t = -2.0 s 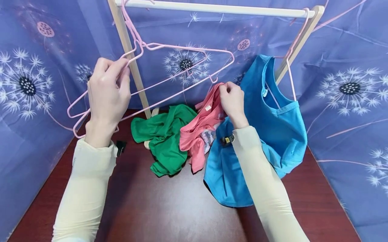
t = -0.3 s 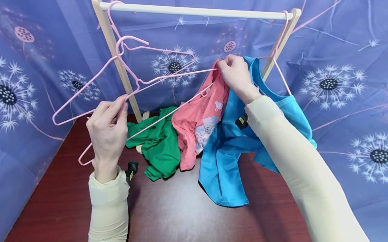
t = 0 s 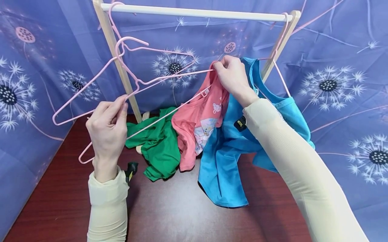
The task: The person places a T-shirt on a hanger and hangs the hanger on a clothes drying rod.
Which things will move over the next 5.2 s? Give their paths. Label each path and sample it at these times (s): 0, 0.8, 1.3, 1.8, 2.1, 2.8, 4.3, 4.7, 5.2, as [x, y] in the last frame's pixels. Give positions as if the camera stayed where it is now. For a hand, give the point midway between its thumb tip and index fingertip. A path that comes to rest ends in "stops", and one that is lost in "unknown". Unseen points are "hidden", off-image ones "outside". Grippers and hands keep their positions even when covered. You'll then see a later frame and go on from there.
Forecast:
pink plastic hanger: [144, 99] [140, 96] [139, 95] [140, 99] [141, 99] [142, 100] [155, 100] [157, 99] [159, 86]
pink printed T-shirt: [200, 118] [199, 118] [201, 119] [200, 122] [200, 122] [196, 124] [192, 123] [192, 123] [193, 117]
left hand: [128, 99] [123, 98] [116, 96] [121, 97] [124, 96] [123, 97] [140, 99] [144, 99] [142, 116]
right hand: [219, 66] [212, 67] [208, 70] [200, 84] [197, 85] [185, 89] [168, 90] [170, 92] [175, 78]

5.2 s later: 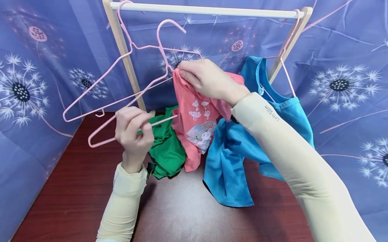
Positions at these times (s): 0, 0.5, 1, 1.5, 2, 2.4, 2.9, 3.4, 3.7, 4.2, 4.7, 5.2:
pink plastic hanger: [167, 84] [171, 74] [171, 72] [183, 69] [187, 68] [190, 68] [199, 64] [201, 59] [203, 59] [199, 63] [195, 67] [188, 71]
pink printed T-shirt: [200, 116] [203, 111] [201, 109] [199, 110] [196, 111] [195, 111] [193, 111] [186, 110] [184, 111] [182, 113] [184, 114] [186, 119]
left hand: [149, 114] [176, 112] [178, 113] [164, 121] [153, 126] [146, 125] [133, 122] [114, 112] [113, 104] [120, 106] [135, 99] [148, 97]
right hand: [182, 77] [187, 66] [188, 62] [199, 62] [204, 65] [209, 66] [218, 66] [220, 61] [222, 62] [217, 68] [214, 70] [207, 72]

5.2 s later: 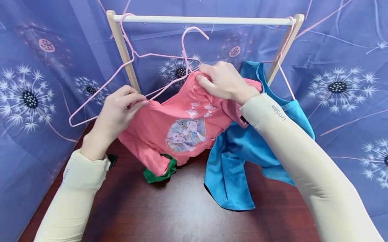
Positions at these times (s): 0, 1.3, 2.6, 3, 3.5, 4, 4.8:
pink plastic hanger: [186, 76] [180, 81] [169, 72] [179, 65] [188, 57] [199, 59] [208, 62]
pink printed T-shirt: [185, 122] [184, 125] [175, 122] [175, 119] [179, 114] [182, 118] [193, 124]
left hand: [148, 102] [157, 104] [138, 92] [125, 95] [130, 96] [144, 110] [170, 122]
right hand: [205, 77] [198, 84] [214, 80] [220, 76] [225, 65] [223, 61] [223, 74]

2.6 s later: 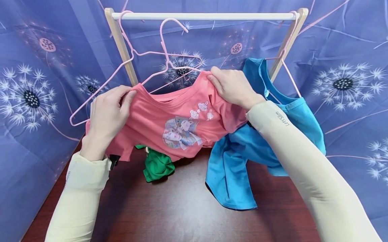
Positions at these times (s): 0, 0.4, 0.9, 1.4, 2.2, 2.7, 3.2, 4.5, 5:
pink plastic hanger: [169, 70] [179, 63] [188, 55] [199, 56] [209, 59] [221, 56] [220, 54] [254, 63] [248, 63]
pink printed T-shirt: [176, 121] [176, 118] [179, 113] [183, 117] [194, 123] [204, 120] [210, 120] [239, 121] [233, 118]
left hand: [137, 91] [125, 94] [129, 95] [143, 110] [169, 122] [184, 120] [205, 114] [271, 126] [253, 128]
right hand: [214, 78] [221, 74] [225, 63] [224, 59] [224, 72] [225, 103] [223, 151] unknown

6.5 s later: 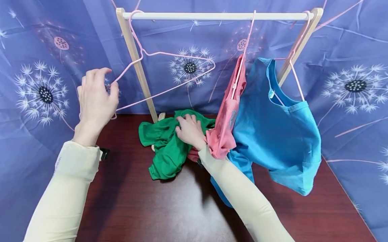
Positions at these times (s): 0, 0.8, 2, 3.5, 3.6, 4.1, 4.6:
pink plastic hanger: [147, 73] [147, 72] [143, 68] [141, 85] [141, 86] [137, 90] [148, 98]
green T-shirt: [171, 141] [167, 145] [167, 144] [175, 142] [175, 142] [181, 139] [187, 136]
left hand: [117, 76] [122, 87] [116, 87] [111, 111] [110, 113] [107, 117] [113, 119]
right hand: [178, 122] [176, 114] [181, 112] [208, 113] [211, 109] [227, 94] [239, 87]

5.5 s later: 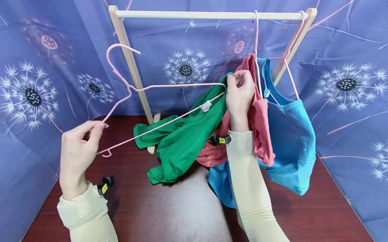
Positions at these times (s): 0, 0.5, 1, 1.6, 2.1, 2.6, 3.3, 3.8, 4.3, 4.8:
pink plastic hanger: [142, 106] [153, 103] [163, 103] [152, 101] [170, 104] [170, 101] [173, 102] stops
left hand: [106, 124] [118, 122] [130, 121] [118, 121] [137, 121] [138, 119] [140, 120] stops
right hand: [234, 75] [228, 74] [214, 75] [221, 68] [215, 70] [214, 74] [210, 83] [211, 84] [205, 87] [197, 87]

